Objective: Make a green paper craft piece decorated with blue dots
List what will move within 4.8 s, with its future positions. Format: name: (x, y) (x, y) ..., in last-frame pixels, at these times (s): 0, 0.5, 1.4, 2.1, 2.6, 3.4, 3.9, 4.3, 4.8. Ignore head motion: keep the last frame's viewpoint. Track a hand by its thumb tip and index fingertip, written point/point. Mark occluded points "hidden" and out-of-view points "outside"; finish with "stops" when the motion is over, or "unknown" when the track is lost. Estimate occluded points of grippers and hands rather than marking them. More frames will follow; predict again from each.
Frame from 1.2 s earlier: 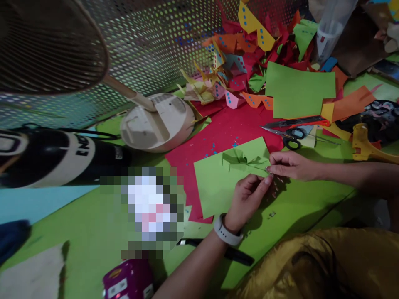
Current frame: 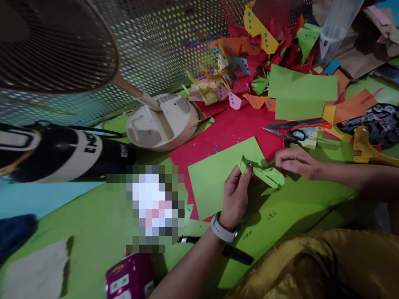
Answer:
green folded paper butterfly: (261, 173) (273, 179) (270, 182) (271, 181) (272, 181) (263, 173) stops
left hand: (251, 167)/(253, 174) (266, 175)/(267, 181) (274, 180)/(271, 175) (273, 181)/(271, 177) (274, 184)/(271, 179) (267, 176)/(265, 180) (265, 175)/(264, 182) (262, 175)/(262, 180) (261, 177)/(261, 181)
right hand: (275, 167)/(284, 173) (267, 174)/(280, 173) (265, 174)/(276, 176) (264, 170)/(276, 174) (265, 169)/(277, 173) (267, 176)/(274, 173) (269, 172)/(275, 172) (271, 170)/(273, 172) (274, 170)/(274, 172)

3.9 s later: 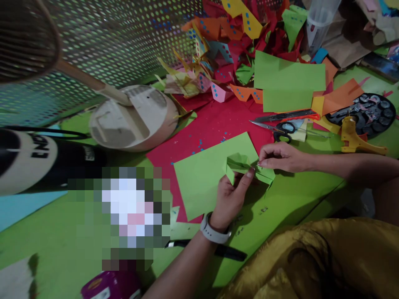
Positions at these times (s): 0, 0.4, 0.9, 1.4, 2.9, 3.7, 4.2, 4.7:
green folded paper butterfly: (250, 170) (249, 170) (250, 170) (250, 169) (248, 166) (246, 153) (253, 148) (256, 139)
left hand: (254, 171)/(254, 178) (252, 171)/(252, 176) (250, 173)/(251, 177) (252, 172)/(255, 175) (237, 166)/(241, 158) (252, 171)/(233, 154) (251, 169)/(233, 152) (246, 165)/(243, 159)
right hand: (257, 167)/(264, 167) (260, 165)/(263, 168) (263, 165)/(264, 167) (263, 157)/(264, 160) (265, 148)/(258, 153) (258, 154)/(263, 160) (255, 160)/(265, 163) (257, 153)/(262, 156)

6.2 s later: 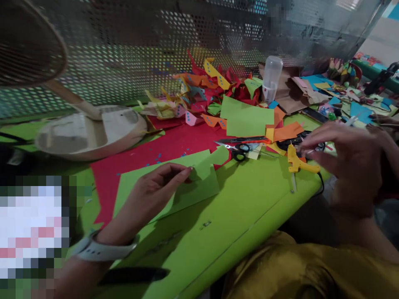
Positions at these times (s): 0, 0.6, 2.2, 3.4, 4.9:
green folded paper butterfly: (209, 164) (196, 174) (193, 173) stops
yellow hot glue gun: (295, 162) (296, 157) hidden hidden (214, 188)
left hand: (192, 172)/(189, 175) (190, 187)/(185, 170) (181, 189)/(182, 175) (176, 190)/(180, 177) (172, 186)/(179, 181)

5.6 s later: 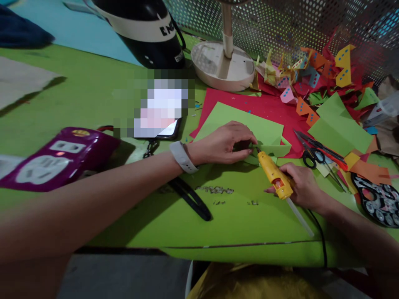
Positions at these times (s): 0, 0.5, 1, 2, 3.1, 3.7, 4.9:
yellow hot glue gun: (274, 174) (275, 174) (275, 175) (340, 191) (365, 207) (369, 217) (369, 217)
metal tweezers: (334, 173) (334, 173) (334, 173) (334, 173) (334, 173) (335, 177) (350, 171)
left hand: (252, 150)/(257, 149) (253, 150)/(257, 149) (254, 150)/(257, 149) (252, 153)/(258, 145) (251, 149)/(258, 140) (247, 134)/(254, 135) (248, 136)/(257, 137)
right hand: (266, 191)/(276, 177) (267, 189)/(276, 176) (267, 189)/(277, 177) (326, 198)/(336, 188) (362, 215)/(369, 209) (339, 170)/(334, 168) (361, 170)/(359, 168)

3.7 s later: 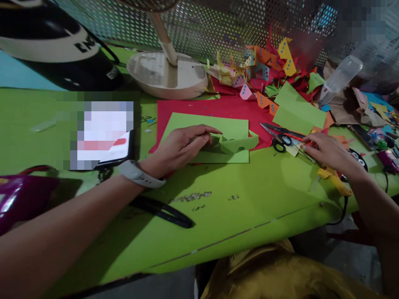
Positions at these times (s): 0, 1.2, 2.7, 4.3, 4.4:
green folded paper butterfly: (234, 144) (236, 144) (243, 148) (241, 151) (240, 151)
metal tweezers: (304, 153) (309, 143) (231, 100) (229, 105) (230, 105)
left hand: (209, 135)/(220, 134) (212, 136)/(223, 136) (232, 152)/(229, 133) (220, 143)/(225, 138) (218, 142)/(225, 137)
right hand: (304, 146)/(302, 145) (312, 139)/(315, 139) (216, 95)/(221, 105) (211, 107)/(211, 109) (212, 107)/(212, 109)

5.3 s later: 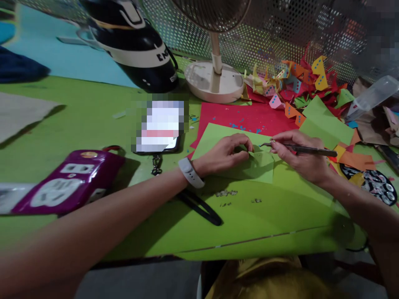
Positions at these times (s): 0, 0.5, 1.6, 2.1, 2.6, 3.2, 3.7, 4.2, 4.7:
green folded paper butterfly: (262, 158) (265, 159) (268, 161) stops
metal tweezers: (296, 149) (304, 155) (293, 178) stops
tiny blue dot: (259, 147) (262, 151) (258, 162) stops
left hand: (248, 153)/(251, 155) (259, 165)/(255, 166) (258, 169)/(257, 167) (258, 168)/(256, 166) (258, 169)/(256, 167) (259, 170)/(257, 168) stops
right hand: (272, 146)/(269, 143) (278, 151)/(274, 150) (272, 171)/(268, 169) stops

